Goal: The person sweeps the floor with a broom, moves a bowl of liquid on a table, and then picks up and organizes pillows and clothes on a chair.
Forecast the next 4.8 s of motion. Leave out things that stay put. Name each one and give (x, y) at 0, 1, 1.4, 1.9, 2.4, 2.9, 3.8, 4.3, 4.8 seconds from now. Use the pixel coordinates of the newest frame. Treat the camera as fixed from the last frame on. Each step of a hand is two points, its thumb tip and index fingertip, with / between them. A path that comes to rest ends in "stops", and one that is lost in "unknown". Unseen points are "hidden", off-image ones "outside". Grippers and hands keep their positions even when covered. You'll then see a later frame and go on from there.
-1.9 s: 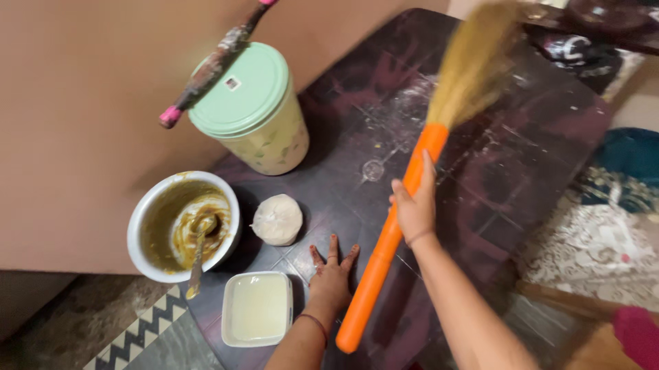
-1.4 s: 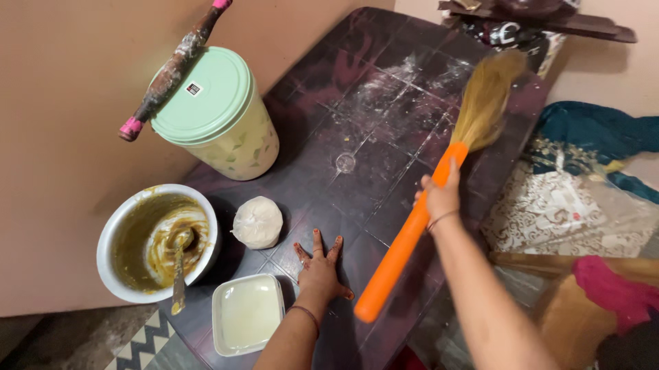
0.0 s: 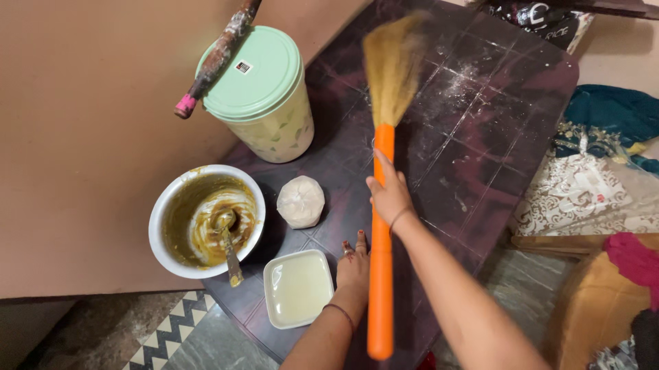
grass broom with orange handle: (384, 175) (457, 311) (393, 225) (473, 303) outside outside outside outside outside
left hand: (368, 265)/(372, 242) (378, 300)/(376, 264) (367, 301)/(380, 276) (369, 298)/(382, 274) (390, 315)/(397, 287) (460, 358)/(468, 340) outside outside outside
right hand: (371, 182)/(379, 152) (437, 327)/(470, 311) (385, 261)/(383, 230) (452, 321)/(480, 301) outside outside outside outside outside

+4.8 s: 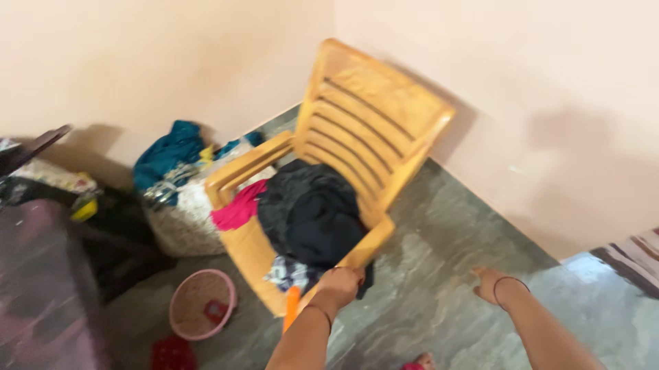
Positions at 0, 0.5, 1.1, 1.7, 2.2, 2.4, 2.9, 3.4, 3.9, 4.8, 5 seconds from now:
cream patterned cushions in clear plastic: (191, 216) (191, 216) (191, 216) (191, 216) (191, 216) (191, 216) (191, 216) (191, 216) (191, 216) (220, 200) (230, 202)
left hand: (355, 283)/(358, 283) (491, 151)/(492, 149) (400, 59)/(395, 58) (355, 46)/(325, 32) (325, 39)/(313, 43) (329, 43)/(316, 50) (268, 70)/(258, 75) (261, 90)/(255, 98) (227, 107)/(221, 115) (212, 173)/(220, 182) (211, 187)/(221, 196)
right hand: (476, 289)/(472, 270) (534, 184)/(527, 173) (461, 78)/(455, 69) (398, 54)/(386, 50) (348, 49)/(333, 51) (329, 48)/(318, 50) (280, 58)/(272, 64) (242, 64)/(235, 71) (203, 78)/(199, 86) (229, 153)/(221, 157) (230, 159)/(221, 161)

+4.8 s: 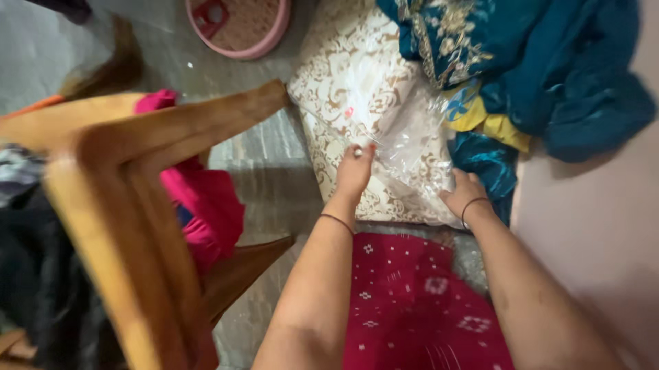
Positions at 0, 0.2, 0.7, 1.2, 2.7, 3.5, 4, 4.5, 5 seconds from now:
cream patterned cushions in clear plastic: (371, 118) (375, 126) (371, 113) (409, 69) outside (14, 165) stops
teal embroidered satin clothes: (535, 72) (535, 72) (535, 72) (535, 72) (535, 72) (535, 72) (566, 78) (537, 128) (572, 136)
left hand: (372, 147)/(359, 148) (360, 124)/(352, 129) (339, 84)/(354, 80) unknown
right hand: (440, 192)/(452, 171) (431, 183)/(452, 163) (401, 188)/(410, 178) (461, 248)/(470, 220) (155, 361)/(165, 302) (567, 251)/(570, 231) (451, 191)/(453, 189) (503, 175)/(516, 172) (546, 178)/(548, 170)

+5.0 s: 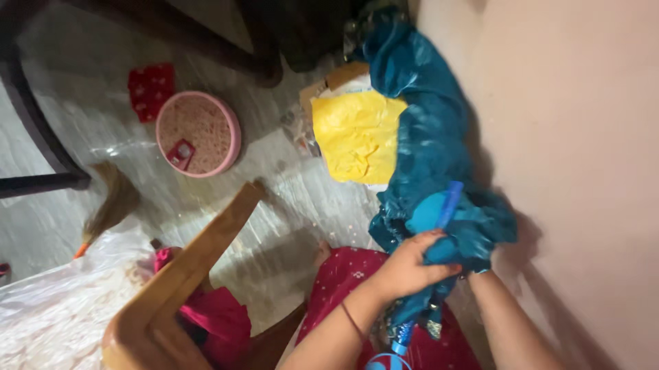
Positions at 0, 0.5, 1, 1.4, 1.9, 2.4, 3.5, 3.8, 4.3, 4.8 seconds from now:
teal embroidered satin clothes: (438, 180) outside hidden hidden hidden outside outside stops
left hand: (453, 269)/(454, 243) (350, 339)/(288, 178) unknown
right hand: (450, 201)/(453, 191) (330, 348)/(276, 268) unknown

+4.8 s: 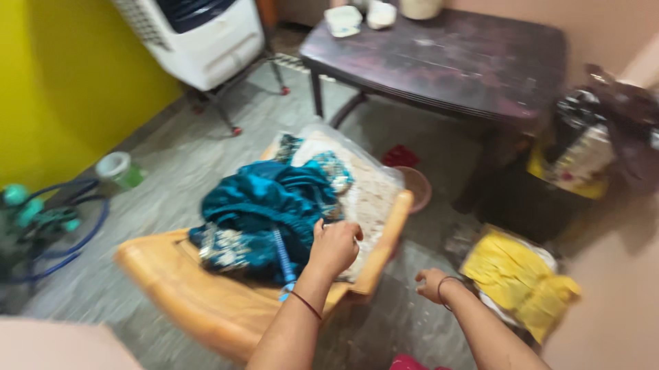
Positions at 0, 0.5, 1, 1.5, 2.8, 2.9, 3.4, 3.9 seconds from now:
tan plastic armchair: (263, 272) (279, 281) (282, 279) (291, 274) (274, 262) (272, 263) (346, 266) (346, 266)
left hand: (352, 244)/(358, 241) (189, 276)/(158, 269) (183, 290)/(156, 287) (187, 289)/(179, 274) (140, 226)/(150, 223) (151, 222)/(160, 218) (134, 208)/(141, 200) (105, 182)/(112, 173)
right hand: (418, 289)/(418, 279) (222, 368)/(209, 322) (239, 359)/(220, 311) (232, 357)/(218, 312) (171, 258)/(177, 262) (179, 260)/(185, 265) (178, 206)/(178, 195) (202, 213)/(206, 212)

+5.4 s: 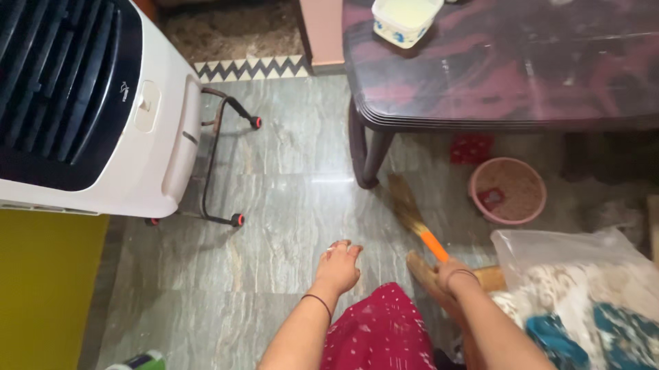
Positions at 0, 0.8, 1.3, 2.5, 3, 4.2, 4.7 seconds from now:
grass broom with orange handle: (437, 249) (420, 225) (291, 190) (594, 130) outside (606, 8) outside
left hand: (353, 268)/(358, 248) (350, 263)/(347, 250) (293, 188)/(297, 189) (445, 139)/(443, 132) (464, 105)/(464, 96) (457, 72)/(481, 60) (460, 67)/(484, 56)
right hand: (437, 272)/(438, 270) (429, 261)/(426, 255) (365, 252)/(347, 214) (551, 170)/(579, 154) (599, 144)/(655, 144) (566, 54)/(594, 39) (565, 29)/outside

